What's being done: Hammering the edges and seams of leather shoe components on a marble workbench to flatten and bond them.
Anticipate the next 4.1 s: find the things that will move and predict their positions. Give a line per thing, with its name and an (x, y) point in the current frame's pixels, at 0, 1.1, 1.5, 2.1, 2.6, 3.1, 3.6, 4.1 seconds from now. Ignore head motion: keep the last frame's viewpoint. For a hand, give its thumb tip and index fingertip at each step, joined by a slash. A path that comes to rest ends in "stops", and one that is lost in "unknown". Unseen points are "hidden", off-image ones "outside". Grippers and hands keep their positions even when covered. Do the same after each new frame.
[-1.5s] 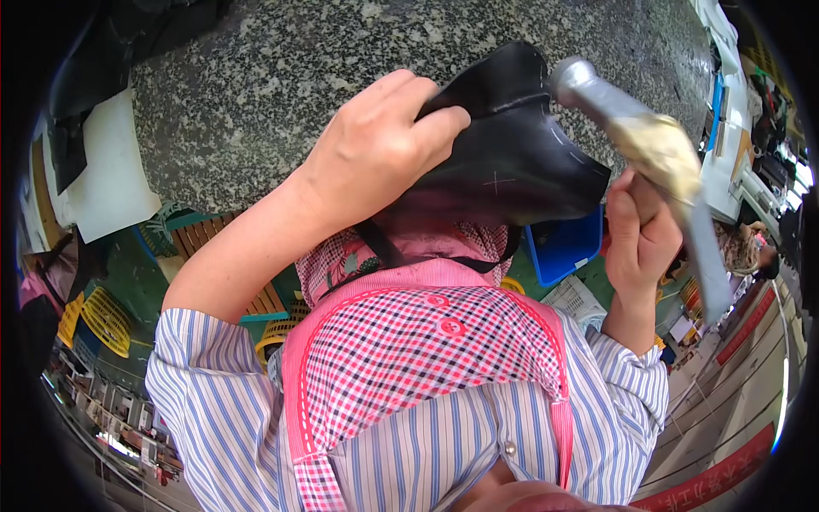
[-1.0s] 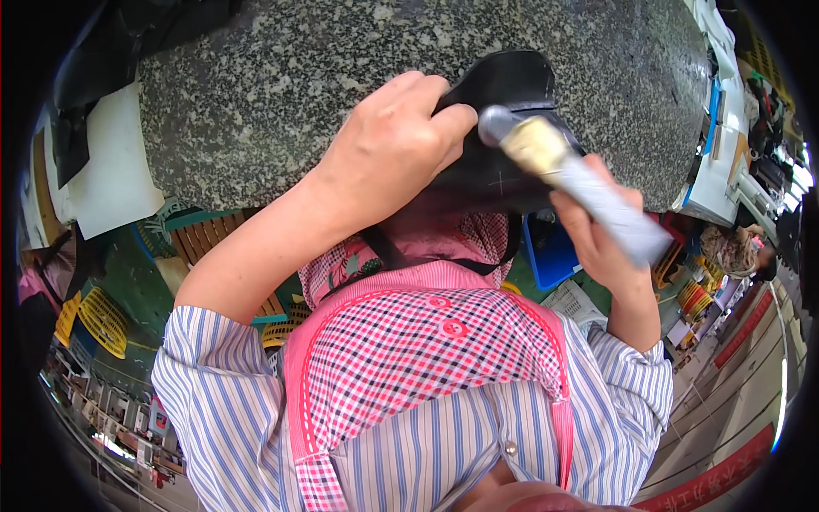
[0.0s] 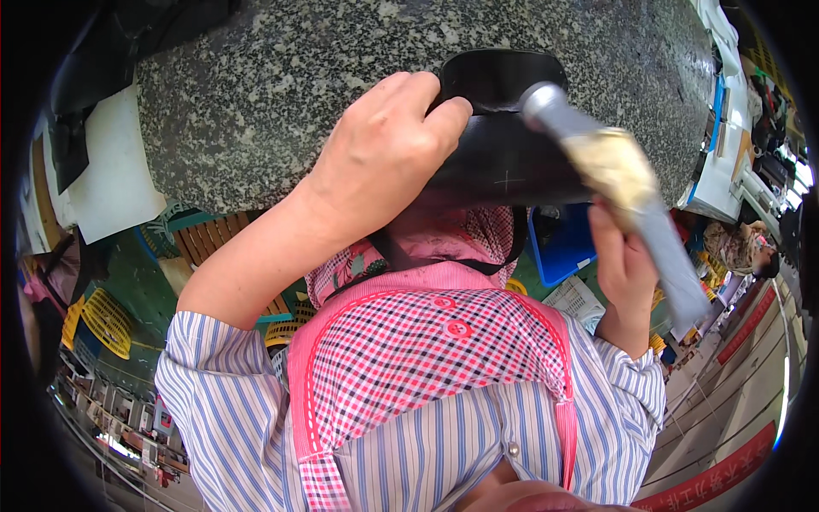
hammer with taped metal head: (614, 173) (533, 185) (629, 164) (546, 129) (599, 92) (551, 100) (497, 104) (478, 95)
black leather shoe upper: (496, 143) (491, 141) (487, 133) (487, 133) (492, 128) (493, 130) (489, 126) (469, 121)
left hand: (448, 128)/(467, 111) (446, 110)/(452, 92) (447, 92)/(449, 81) (451, 119)/(446, 97) (437, 125)/(435, 102) (437, 123)/(455, 35) (440, 136)/outside (429, 138)/outside
right hand: (578, 210)/(598, 191) (544, 208)/(555, 207) (579, 191)/(599, 176) (549, 168)/(552, 148) (569, 153)/(597, 135) (561, 151)/(566, 124) (542, 150)/(540, 129) (522, 148)/(532, 128)

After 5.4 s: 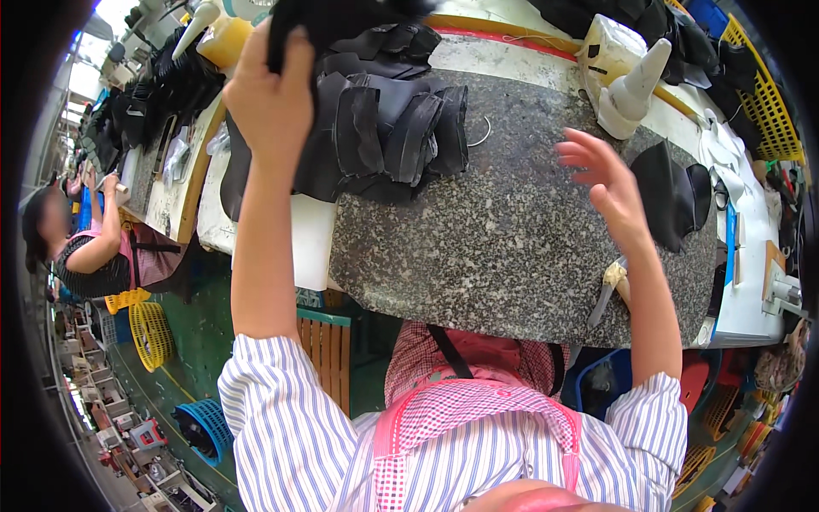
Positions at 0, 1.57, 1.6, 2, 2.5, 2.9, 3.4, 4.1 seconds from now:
hammer with taped metal head: (618, 278) (599, 342) (584, 347) (568, 373) (574, 377) (573, 373) (577, 358) (598, 316)
black leather shoe upper: (326, 18) (541, 323) (541, 323) (550, 335) (548, 329) (552, 325) stops
left hand: (301, 29)/(292, 14) (511, 301)/(511, 295) (511, 300)/(511, 293) (526, 344)/(540, 336) (526, 319)/(539, 300) (533, 310)/(547, 303) (531, 324)/(540, 317) (537, 321)/(541, 315)
right hand: (596, 185)/(570, 135) (603, 371)/(609, 352) (591, 380)/(599, 361) (570, 388)/(581, 373) (568, 391)/(579, 376) (567, 387)/(578, 374) (579, 386)/(586, 365) (607, 353)/(613, 339)

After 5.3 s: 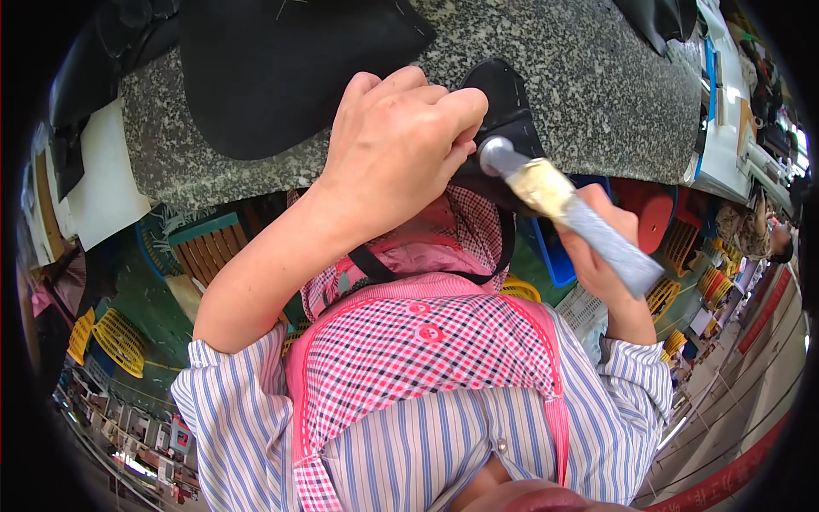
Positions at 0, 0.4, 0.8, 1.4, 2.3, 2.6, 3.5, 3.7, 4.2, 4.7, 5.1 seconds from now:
hammer with taped metal head: (545, 189) (547, 204) (550, 204) (568, 164) (536, 203) (589, 167) (537, 199) (533, 198) (548, 168) (526, 91) (510, 106)
black leather shoe upper: (489, 143) (490, 163) (480, 145) (483, 145) (471, 145) (467, 147) (461, 147) (457, 126) (444, 123) stops
left hand: (460, 143)/(458, 130) (446, 173)/(466, 146) (452, 133)/(458, 107) (455, 157)/(464, 125) (443, 130)/(443, 107) (439, 142)/(437, 119) (424, 104)/(435, 80) (409, 78)/(431, 58) (414, 123)/(412, 85) (422, 123)/(423, 102) (425, 124)/(422, 104)
right hand: (556, 226)/(569, 209) (543, 235)/(558, 219) (540, 233)/(556, 220) (561, 200)/(578, 182) (550, 225)/(561, 224) (569, 200)/(574, 164) (539, 217)/(546, 208) (539, 216)/(546, 205) (553, 193)/(560, 183) (564, 143)/(569, 122) (560, 150)/(556, 133)

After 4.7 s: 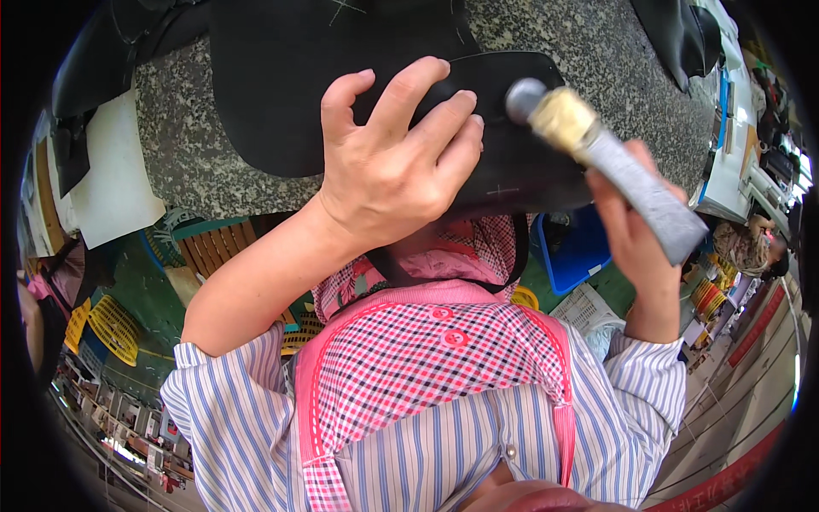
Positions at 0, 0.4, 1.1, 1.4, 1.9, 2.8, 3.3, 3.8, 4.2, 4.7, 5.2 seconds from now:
hammer with taped metal head: (568, 125) (551, 135) (541, 140) (542, 138) (527, 142) (535, 130) (563, 144) (658, 141) (666, 147) stops
black leather shoe upper: (493, 147) (493, 150) (489, 149) (487, 150) (484, 149) (480, 155) (479, 154) (495, 159) (480, 145) (494, 136) (504, 167)
left hand: (464, 144)/(469, 125) (467, 145)/(469, 127) (473, 147)/(458, 127) (469, 150)/(448, 131) (469, 153)/(441, 130) (467, 169)/(435, 133) (460, 176)/(431, 144) (453, 142)/(479, 129) (471, 136)/(467, 117) (486, 191)/(487, 106) (490, 173)/(488, 126)
right hand: (596, 176)/(601, 156) (589, 181)/(587, 164) (590, 179)/(592, 178) (587, 189)/(586, 170) (573, 187)/(576, 173) (584, 192)/(582, 162) (587, 198)/(585, 173) (655, 164)/(680, 154) (550, 191)/(586, 85) (557, 174)/(561, 145) (556, 159)/(558, 131)

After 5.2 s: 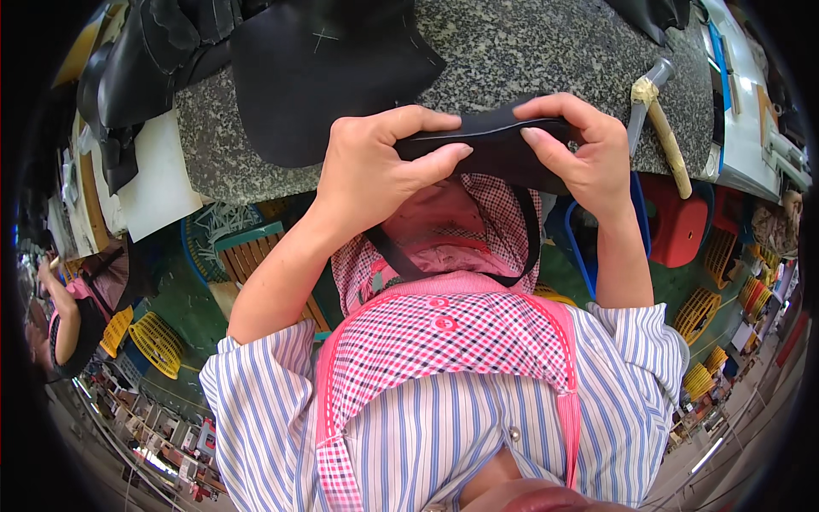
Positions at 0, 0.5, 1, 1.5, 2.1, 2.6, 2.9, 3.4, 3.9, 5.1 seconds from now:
black leather shoe upper: (486, 147) (475, 171) (474, 172) (647, 3) (646, 12) stops
black leather shoe upper: (326, 67) (326, 67) (326, 67) (326, 67) (471, 147) (487, 143) (485, 151) (493, 152) (483, 159) (461, 167)
left hand: (463, 148)/(454, 108) (459, 159)/(449, 160) (462, 155)/(452, 156) (356, 10)/outside (468, 108)/(428, 94) (439, 142)/(454, 126) (470, 150)/(468, 102) (479, 186)/(482, 122) (448, 163)/(464, 123) (473, 100)/(473, 88)
right hand: (531, 130)/(527, 104) (525, 139)/(525, 135) (529, 140)/(526, 133) unknown

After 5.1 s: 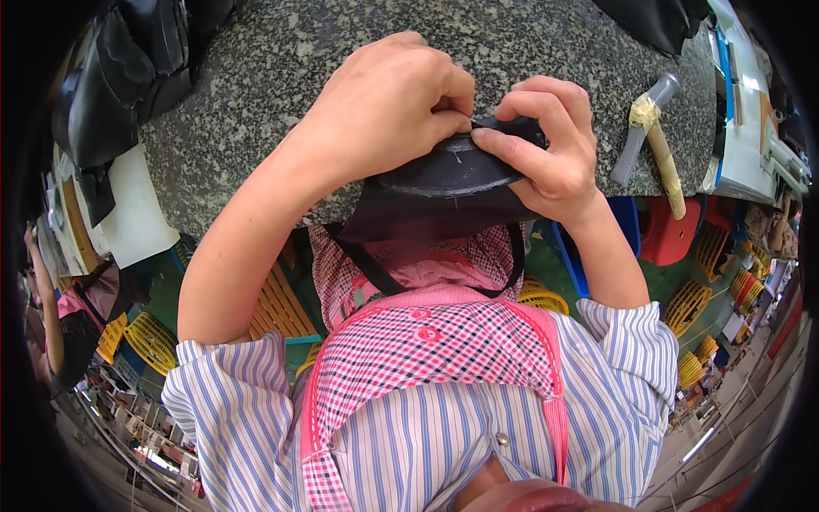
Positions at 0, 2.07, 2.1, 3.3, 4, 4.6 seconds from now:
hammer with taped metal head: (650, 123) (650, 123) (650, 123) (653, 124) (563, 112) (563, 157)
black leather shoe upper: (442, 182) (465, 178) (463, 178) (464, 151) (473, 152) (474, 155)
left hand: (451, 117)/(452, 104) (431, 171)/(453, 130) (436, 175)/(462, 136) (450, 126)/(463, 100) (455, 124)/(465, 110) (454, 125)/(464, 111)
right hand: (502, 160)/(492, 135) (501, 150)/(497, 126) (501, 150)/(496, 125) (652, 149)/(667, 128) (565, 164)/(564, 138) (563, 186)/(575, 176)

